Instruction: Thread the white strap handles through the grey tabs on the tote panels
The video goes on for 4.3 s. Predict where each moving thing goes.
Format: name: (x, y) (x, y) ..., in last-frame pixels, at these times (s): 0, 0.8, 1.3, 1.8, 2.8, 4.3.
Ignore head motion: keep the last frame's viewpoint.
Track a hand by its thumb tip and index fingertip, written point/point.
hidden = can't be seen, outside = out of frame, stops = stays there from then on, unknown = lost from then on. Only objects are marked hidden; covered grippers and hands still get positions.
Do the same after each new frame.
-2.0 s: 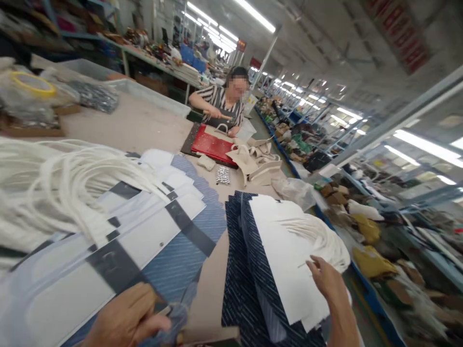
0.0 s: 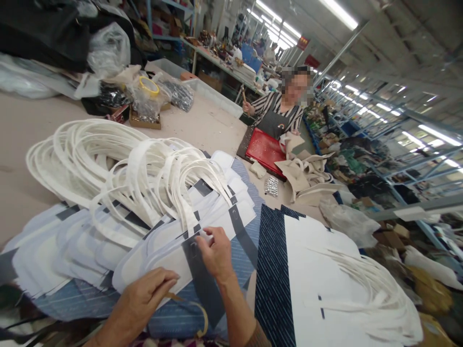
tan tape strip: (191, 304) (219, 316) (239, 325) (218, 313) (195, 293) hidden
navy and white tote panel with handle: (211, 258) (302, 279) (306, 294) (306, 294) (306, 294) hidden
navy and white tote panel with handle: hidden (213, 254) (213, 254) (213, 254) (213, 254) (322, 305)
right hand: (201, 237)/(204, 231) (357, 268)/(352, 270) (319, 308)/(311, 296) (227, 316)/(220, 321) (224, 232)/(229, 230) (377, 320)/(373, 318)

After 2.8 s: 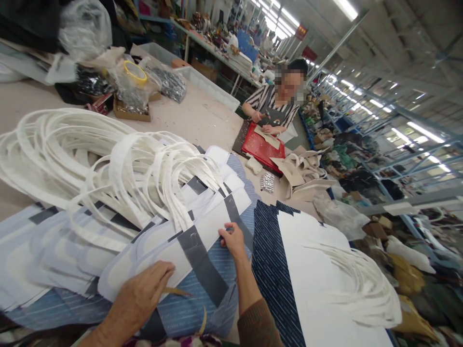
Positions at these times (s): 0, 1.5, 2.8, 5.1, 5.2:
tan tape strip: (188, 296) hidden (194, 298) (240, 338) (241, 338)
navy and white tote panel with handle: (203, 255) (314, 297) (305, 282) hidden hidden
right hand: (219, 229)/(224, 228) (364, 309)/(359, 307) (230, 230)/(227, 232) (328, 300)/(321, 289) (318, 302)/(310, 290)

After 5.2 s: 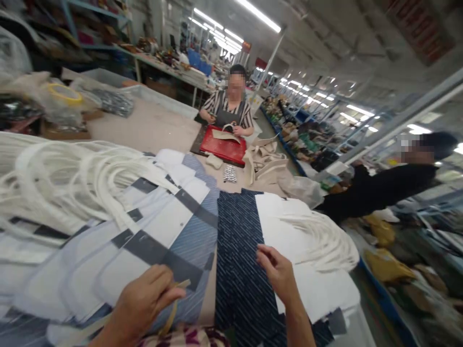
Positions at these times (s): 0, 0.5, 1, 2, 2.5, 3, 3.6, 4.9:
tan tape strip: (174, 307) (146, 310) (128, 293) (108, 291) (137, 295) (166, 300) (136, 314) (99, 299)
navy and white tote panel with handle: (166, 249) (166, 249) (166, 249) (157, 237) (211, 241) (271, 262) (254, 241) (254, 241)
navy and white tote panel with handle: hidden hidden hidden hidden (155, 248) (155, 248) (155, 248) (163, 241)
left hand: (176, 298)/(160, 304) (158, 293)/(153, 295) (122, 269)/(124, 278) (100, 279)/(109, 281) unknown
right hand: (260, 257)/(257, 251) (171, 290)/(166, 295) (179, 231)/(178, 235) (120, 234)/(124, 227) (230, 207)/(226, 207) (309, 262)/(311, 259) (160, 291)/(153, 299) (131, 229)/(137, 221)

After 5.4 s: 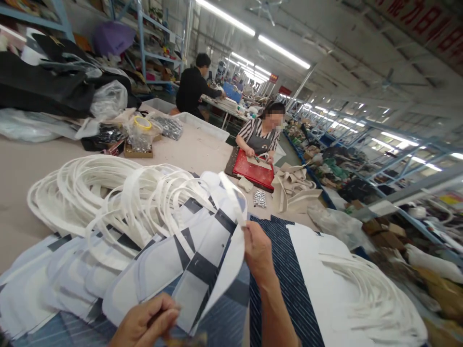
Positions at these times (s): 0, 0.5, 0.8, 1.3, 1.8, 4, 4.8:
tan tape strip: (174, 337) (221, 310) (226, 315) (208, 307) (174, 322) (237, 320) (197, 325)
navy and white tote panel with handle: (221, 280) (307, 307) (297, 305) (297, 305) (297, 305) hidden hidden
left hand: (175, 307)/(167, 328) (226, 315)/(206, 326) (233, 323)/(213, 325) (214, 307)/(207, 309) (188, 285)/(186, 294) (243, 323)/(226, 331) (201, 299)/(199, 314)
right hand: (246, 229)/(240, 228) (358, 310)/(358, 313) (302, 306)/(296, 296) (219, 309)/(214, 315) (227, 246)/(225, 249) (345, 307)/(343, 299) (215, 277)/(212, 281)

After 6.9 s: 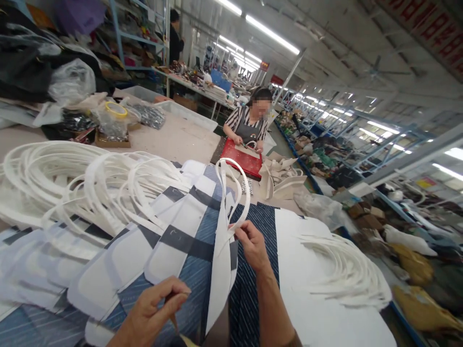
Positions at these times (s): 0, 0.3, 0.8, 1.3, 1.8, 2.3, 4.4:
tan tape strip: (177, 326) (187, 325) (191, 317) (195, 309) (198, 301) (182, 310) (204, 297)
navy and white tote panel with handle: (221, 260) (226, 269) (244, 268) (290, 278) (290, 278) (290, 278) hidden
navy and white tote panel with handle: hidden hidden hidden (198, 259) (198, 259) (198, 259) (289, 282)
left hand: (184, 295)/(185, 304) (193, 298)/(194, 307) (189, 294)/(188, 298) unknown
right hand: (236, 229)/(232, 230) (243, 232)/(236, 226) (252, 229)/(253, 225) (338, 276)/(339, 272) (208, 294)/(199, 287) (200, 263)/(197, 267) (342, 281)/(344, 281)

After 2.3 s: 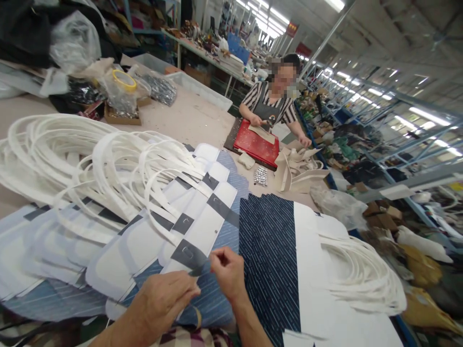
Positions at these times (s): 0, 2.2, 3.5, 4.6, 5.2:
tan tape strip: (197, 310) (219, 297) (171, 276) hidden hidden
navy and white tote panel with handle: (206, 251) (299, 278) (274, 258) (274, 258) hidden
navy and white tote panel with handle: hidden (202, 233) (202, 233) (198, 235) (282, 257)
left hand: (194, 285)/(189, 299) (220, 302)/(204, 309) (159, 254)/(162, 254) (164, 256)/(164, 257) unknown
right hand: (213, 257)/(210, 261) (362, 291)/(363, 290) (213, 206)/(213, 209) (164, 218)/(170, 212) (316, 226)/(309, 226)

